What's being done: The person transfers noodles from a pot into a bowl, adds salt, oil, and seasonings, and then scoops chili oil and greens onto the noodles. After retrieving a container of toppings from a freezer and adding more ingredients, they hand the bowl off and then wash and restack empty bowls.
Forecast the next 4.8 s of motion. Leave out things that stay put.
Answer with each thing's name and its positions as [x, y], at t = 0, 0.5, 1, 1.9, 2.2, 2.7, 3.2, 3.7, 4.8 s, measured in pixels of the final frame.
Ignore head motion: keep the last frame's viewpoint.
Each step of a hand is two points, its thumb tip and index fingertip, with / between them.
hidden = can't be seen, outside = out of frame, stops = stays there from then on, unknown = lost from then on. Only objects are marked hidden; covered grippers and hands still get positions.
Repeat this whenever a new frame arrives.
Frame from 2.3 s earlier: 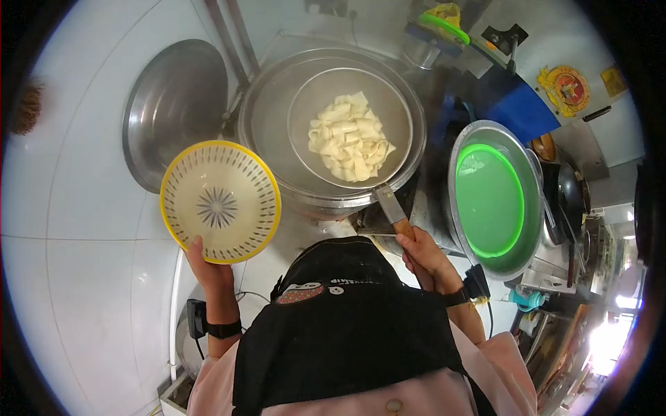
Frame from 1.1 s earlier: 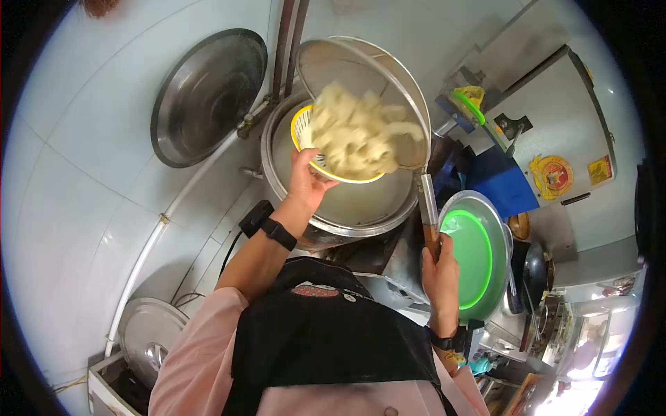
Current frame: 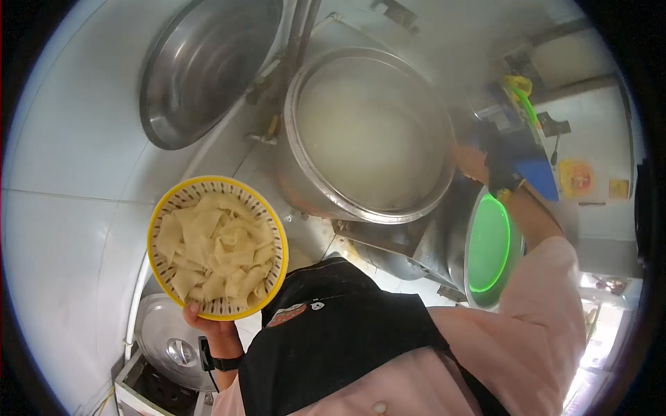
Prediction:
yellow-rimmed patterned bowl: [218, 248] [212, 252] [220, 256] [245, 283] [250, 283] [284, 277] [433, 326] [506, 353] [540, 338]
wooden-handled mesh strainer: hidden [352, 130] [396, 147] [487, 253] [486, 243] [483, 214] [503, 234] stops
portion of wide noodles: [215, 248] [213, 254] [219, 256] [245, 287] [250, 285] [284, 277] [433, 325] [506, 354] [540, 339]
left hand: [195, 304]/[192, 266] [190, 311]/[188, 281] [196, 320]/[193, 276] [205, 340]/[206, 295] [215, 335]/[217, 292] [249, 330]/[254, 289] [419, 348]/[424, 325] [510, 354]/[509, 343] [540, 343]/[539, 335]
right hand: [462, 160]/[463, 158] [408, 185]/[406, 187] [439, 241]/[442, 242] [462, 341]/[463, 341] [480, 323]/[479, 323] [490, 302]/[492, 292] [449, 375]/[446, 371] [491, 371]/[492, 367] [552, 320]/[552, 320]

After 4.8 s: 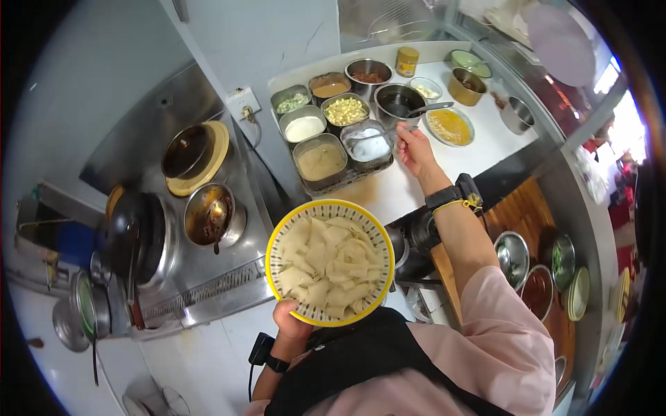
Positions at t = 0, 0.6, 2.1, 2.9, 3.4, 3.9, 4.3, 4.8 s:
yellow-rimmed patterned bowl: [330, 262] [345, 235] stops
portion of wide noodles: [331, 265] [345, 237] stops
small long-handled metal spoon: [377, 135] [377, 144] [375, 153] [379, 151] [381, 135] [381, 150] [376, 143] [338, 148]
left hand: [293, 302]/[303, 266] [315, 274]/[317, 243] [320, 271]/[322, 244] [318, 271]/[322, 244] [310, 267]/[320, 245] [310, 270]/[323, 245] [315, 271]/[323, 249] [318, 271]/[327, 250]
right hand: [399, 129]/[399, 128] [400, 134]/[395, 138] [399, 141]/[395, 146] [428, 136]/[419, 141] [404, 130]/[397, 133] [411, 138]/[406, 142] [405, 133]/[398, 138] [358, 134]/[354, 138]

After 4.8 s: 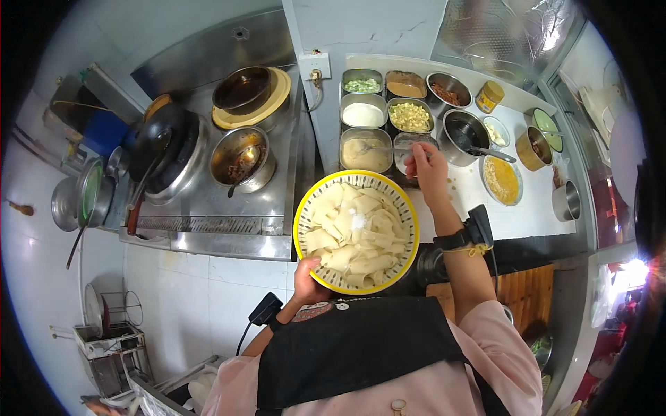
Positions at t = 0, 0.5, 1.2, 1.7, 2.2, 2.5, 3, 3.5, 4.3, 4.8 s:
yellow-rimmed patterned bowl: [356, 232] [356, 229] [356, 228] [357, 228] [371, 225] [398, 185] [418, 164] [406, 171] [376, 182] [400, 177]
portion of wide noodles: [355, 234] [355, 231] [355, 230] [356, 230] [369, 228] [396, 188] [417, 168] [405, 176] [376, 185] [398, 181]
small long-handled metal spoon: [389, 150] [389, 123] [410, 135] [433, 178] stops
steel sauce ladle: [484, 151] [484, 151] [484, 151] [484, 151] [481, 149] [489, 150] [496, 146] [505, 135] [492, 140] [474, 138]
left hand: [317, 258]/[335, 241] [317, 254]/[335, 237] [315, 253]/[337, 237] [316, 257]/[332, 232] [321, 263]/[339, 225] [355, 217]/[369, 183] [383, 186]/[398, 158] [366, 199]/[385, 166] [333, 214]/[350, 181] [360, 201]/[379, 173]
right hand: [414, 147]/[409, 148] [419, 124]/[414, 128] [454, 142]/[446, 142] [466, 182]/[455, 186] [503, 144]/[495, 146] [515, 156]/[508, 154] [542, 160]/[531, 155] [532, 177]/[524, 165] [524, 155]/[516, 150] [514, 177]/[506, 164]

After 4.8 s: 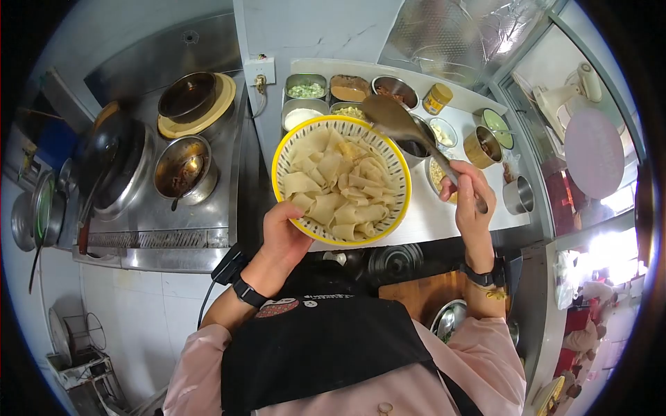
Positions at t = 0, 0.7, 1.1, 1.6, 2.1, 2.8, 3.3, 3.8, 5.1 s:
yellow-rimmed patterned bowl: [341, 181] [285, 212] [279, 218] [306, 201] [367, 297] [399, 376] [415, 382] stops
portion of wide noodles: [339, 185] [284, 215] [278, 221] [305, 203] [366, 297] [398, 377] [413, 383] stops
steel sauce ladle: [418, 138] [420, 160] [420, 160] [420, 160] [420, 160] hidden hidden hidden hidden
pinch of chopped garlic: hidden hidden [354, 117] [365, 109] [353, 297] [391, 379] [409, 384] stops
left hand: [300, 208]/[320, 178] [241, 260]/[256, 222] [236, 269]/[253, 232] [252, 231]/[279, 208] [317, 298]/[346, 282] [373, 386]/[385, 367] [394, 390]/[402, 373] [398, 390]/[406, 372] unknown
right hand: [461, 175]/[452, 163] [387, 125]/[380, 114] [352, 115]/[352, 113] [374, 112]/[374, 105] [414, 344]/[419, 340] [453, 410]/[457, 409] [464, 405]/[467, 399] [458, 406]/[464, 400] [454, 406]/[455, 399]

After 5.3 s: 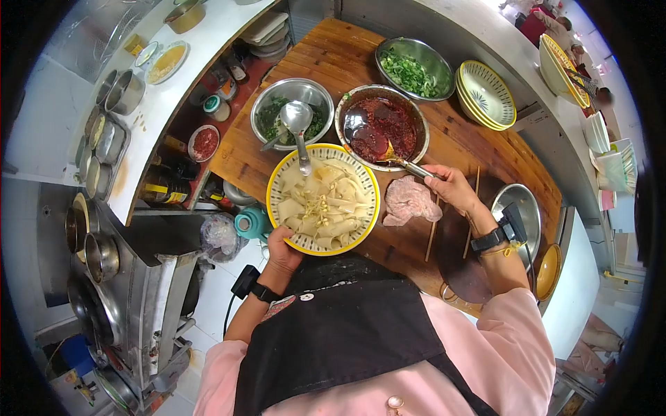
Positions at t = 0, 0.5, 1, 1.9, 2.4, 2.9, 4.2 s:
metal chili oil ladle: [390, 156] [399, 151] [390, 152] [375, 185] [379, 170] [408, 151] [402, 146]
right hand: [427, 182]/[420, 174] [437, 169]/[429, 155] [431, 178]/[424, 168] [417, 228]/[415, 214] [418, 205]/[419, 188] [436, 177]/[438, 167] [418, 66]/[417, 58]

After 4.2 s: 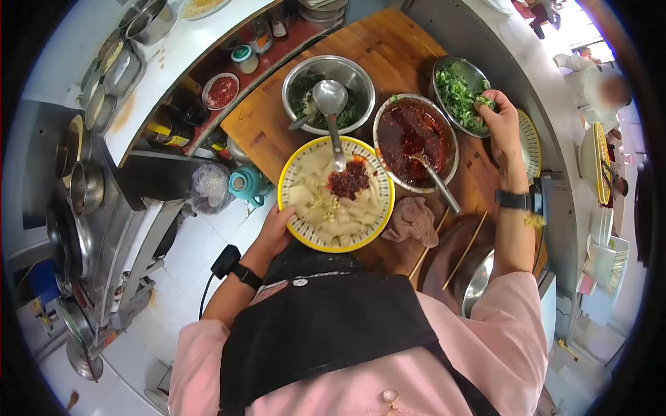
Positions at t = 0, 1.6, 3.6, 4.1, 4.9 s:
pinch of chopped greens: [484, 102] hidden hidden hidden [354, 204]
steel bowl of diced vegetables: hidden hidden [507, 332] [504, 352] [491, 405]
left hand: [294, 206]/[301, 196] [443, 406]/[445, 404] unknown
right hand: [479, 105]/[480, 96] [417, 415]/[417, 415] unknown

